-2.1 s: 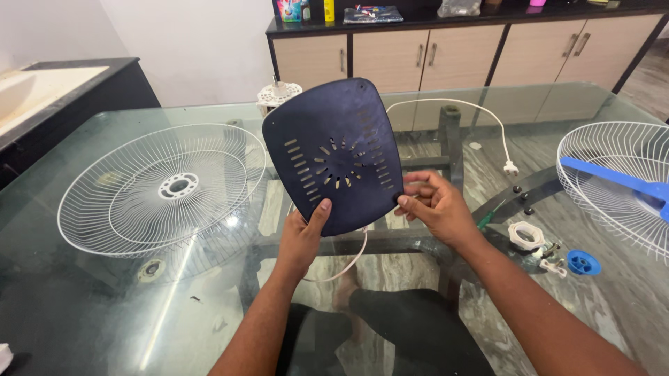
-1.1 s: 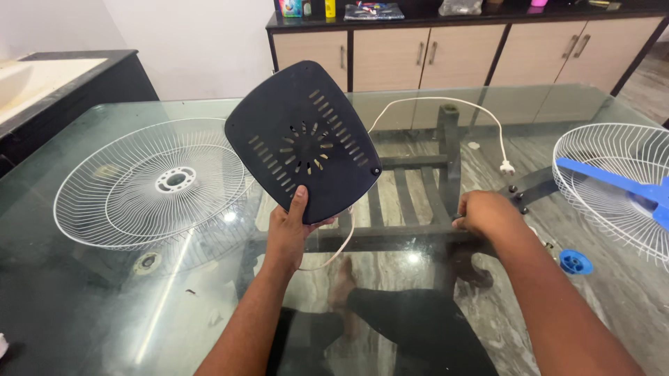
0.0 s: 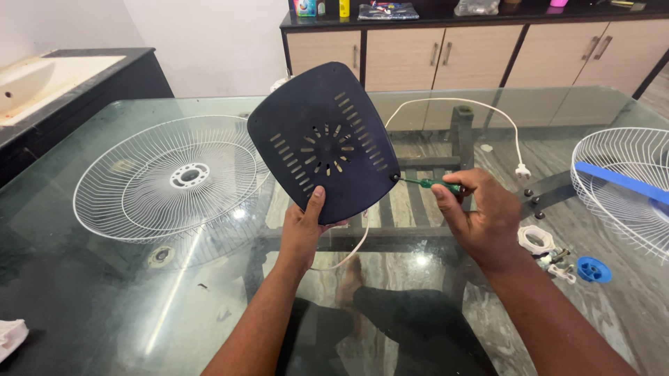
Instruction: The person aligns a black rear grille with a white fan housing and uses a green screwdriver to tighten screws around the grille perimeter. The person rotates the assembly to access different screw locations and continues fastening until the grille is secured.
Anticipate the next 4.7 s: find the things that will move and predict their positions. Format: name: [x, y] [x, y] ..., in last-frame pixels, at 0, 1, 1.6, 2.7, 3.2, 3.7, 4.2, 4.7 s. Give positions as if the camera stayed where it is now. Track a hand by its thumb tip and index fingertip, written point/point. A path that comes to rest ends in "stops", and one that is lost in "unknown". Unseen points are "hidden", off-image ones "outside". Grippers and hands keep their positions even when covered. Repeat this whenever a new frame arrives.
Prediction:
white fan body with black vented base plate: [324, 145] [328, 148] [333, 151] [330, 152] [329, 153] [329, 153] [341, 155] [336, 153]
green screwdriver: [431, 184] [425, 189] [421, 192] [426, 192] [424, 189] [424, 192] [425, 195] [429, 198]
small black rubber foot with screw: [394, 178] [397, 182] [399, 187] stops
left hand: [317, 187]/[333, 189] [321, 190]/[337, 193] [325, 193]/[337, 195] stops
right hand: [434, 189]/[450, 180] [424, 196]/[434, 183] [424, 204]/[421, 179] [426, 195]/[432, 183] [427, 198]/[431, 187] [424, 199]/[430, 187] [418, 203]/[428, 188] [417, 197]/[436, 198]

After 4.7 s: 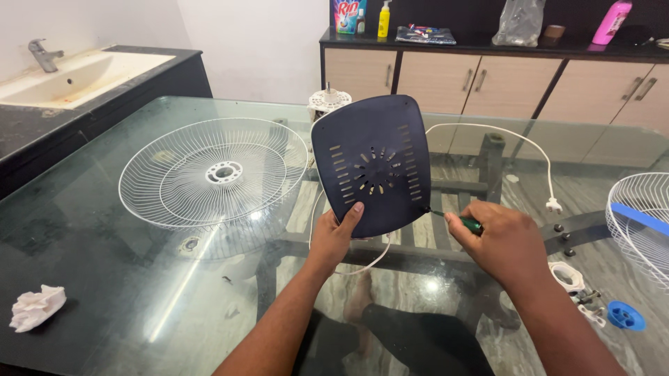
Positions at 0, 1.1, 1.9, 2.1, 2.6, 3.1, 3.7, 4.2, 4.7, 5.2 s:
green screwdriver: [460, 220] [448, 222] [451, 223] [448, 222] [445, 226] [442, 229] [441, 223] [440, 226] [439, 234] [435, 232]
small black rubber foot with screw: [425, 209] [417, 214] [417, 211] [417, 212] [415, 213] [415, 217] [413, 218] [412, 216] [412, 227] [410, 224]
right hand: [448, 218]/[467, 221] [441, 227]/[449, 211] [439, 222]/[453, 221] [443, 223]/[452, 209] [435, 226]/[446, 226] [432, 229]/[445, 234] [434, 228]/[442, 222] [433, 231]/[438, 221] [432, 237]/[441, 226] [429, 235]/[432, 228]

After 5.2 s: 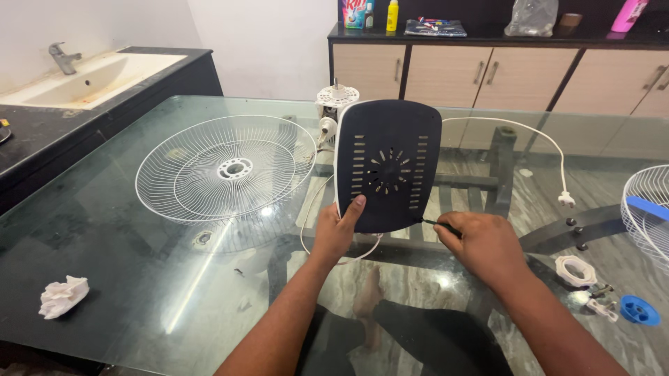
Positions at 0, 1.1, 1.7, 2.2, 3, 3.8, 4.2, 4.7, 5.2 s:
white fan body with black vented base plate: [388, 168] [378, 161] [367, 155] [365, 155] [370, 157] [373, 160] [373, 161] [385, 169] [391, 177]
green screwdriver: [443, 226] [447, 222] [455, 219] [458, 218] [448, 222] [450, 223] [449, 226] [441, 230] [442, 233]
small black rubber foot with screw: [418, 218] [420, 211] [418, 203] [417, 202] [422, 205] [423, 210] [423, 210] [419, 218] [417, 223]
left hand: [361, 197]/[364, 209] [354, 191]/[361, 208] [344, 189]/[359, 197] [341, 188]/[358, 194] [350, 194]/[362, 196] [363, 200]/[365, 198] [363, 201]/[365, 199] [370, 209]/[372, 209] [372, 215]/[372, 212]
right hand: [436, 229]/[440, 222] [441, 225]/[445, 216] [447, 218]/[452, 215] [449, 217]/[452, 207] [443, 226]/[440, 213] [443, 227]/[442, 217] [441, 227]/[442, 218] [436, 234]/[436, 221] [435, 232]/[435, 226]

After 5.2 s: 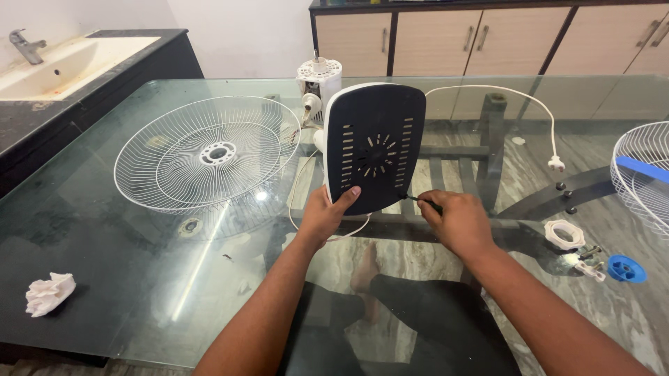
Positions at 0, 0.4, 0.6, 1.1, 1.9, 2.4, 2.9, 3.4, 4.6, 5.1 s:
green screwdriver: [429, 204] [433, 204] [432, 205] [431, 206] [420, 205] [419, 205] [426, 205] [437, 208] [427, 183] [407, 182]
left hand: [357, 190]/[357, 188] [359, 191]/[358, 189] [360, 192]/[359, 189] [362, 194]/[360, 190] [363, 200]/[361, 192] [363, 202]/[361, 189] [361, 197]/[359, 186] [358, 196]/[357, 190] [333, 170]/[338, 166] [339, 172]/[342, 167]
right hand: [421, 204]/[421, 198] [423, 201]/[419, 201] [423, 201]/[419, 203] [425, 201]/[420, 203] [422, 212]/[427, 210] [420, 208]/[424, 207] [423, 207]/[427, 206] [429, 207]/[430, 206] [425, 192]/[417, 179] [408, 202]/[402, 183]

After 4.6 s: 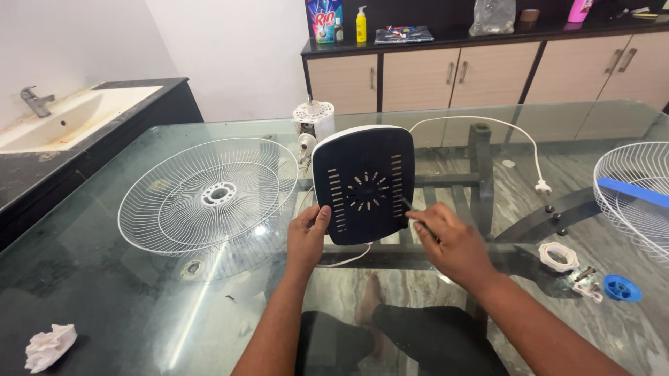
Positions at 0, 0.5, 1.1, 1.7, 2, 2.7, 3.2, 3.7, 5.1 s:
white fan body with black vented base plate: [365, 187] [369, 188] [387, 190] [384, 184] stops
green screwdriver: [417, 217] [398, 218] [421, 215] [438, 185] [530, 173] [541, 195] [546, 180] [457, 190] [419, 199]
small black rubber foot with screw: [405, 223] hidden hidden hidden [421, 223] [421, 223] [421, 223] [421, 223] hidden
small black rubber foot with screw: [549, 209] [549, 209] [549, 209] [549, 209] [545, 206] [538, 201] [532, 197] [451, 200] [396, 226]
left hand: [327, 208]/[332, 203] [333, 210]/[336, 204] [358, 220]/[357, 213] [351, 219]/[344, 202] [328, 206]/[321, 187] [371, 218]/[373, 210] [327, 206]/[314, 183] [328, 205]/[318, 191] [392, 231]/[394, 218]
right hand: [416, 226]/[408, 214] [401, 237]/[393, 219] [418, 226]/[417, 209] [431, 216]/[416, 195] [500, 193]/[505, 184] [532, 218]/[533, 206] [531, 203]/[529, 190] [456, 200]/[450, 195] [400, 236]/[397, 222]

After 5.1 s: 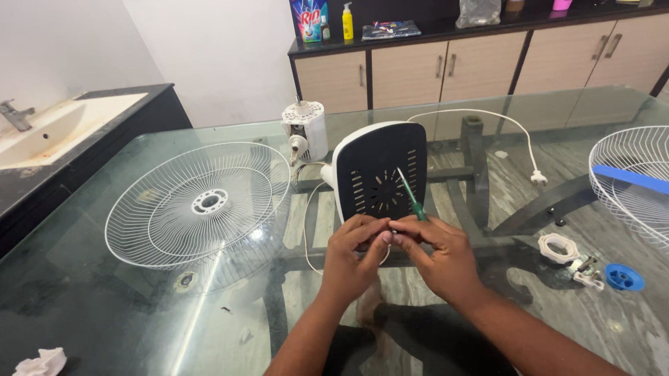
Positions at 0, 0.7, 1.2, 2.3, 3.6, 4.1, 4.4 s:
green screwdriver: [413, 201] [413, 202] [420, 196] [360, 107] [384, 97] [381, 107] [384, 108]
small black rubber foot with screw: [391, 230] [391, 232] [399, 239] [357, 136] [358, 141] [364, 148] hidden
left hand: [387, 234]/[388, 221] [384, 238]/[387, 230] [392, 249]/[394, 238] [347, 166]/[340, 143] [360, 174]/[349, 160] [368, 165]/[349, 169] [362, 160]/[352, 169]
right hand: [396, 240]/[392, 224] [395, 243]/[394, 226] [400, 244]/[403, 236] [367, 157]/[361, 148] [373, 159]/[365, 132] [373, 164]/[368, 137] [367, 166]/[369, 138]

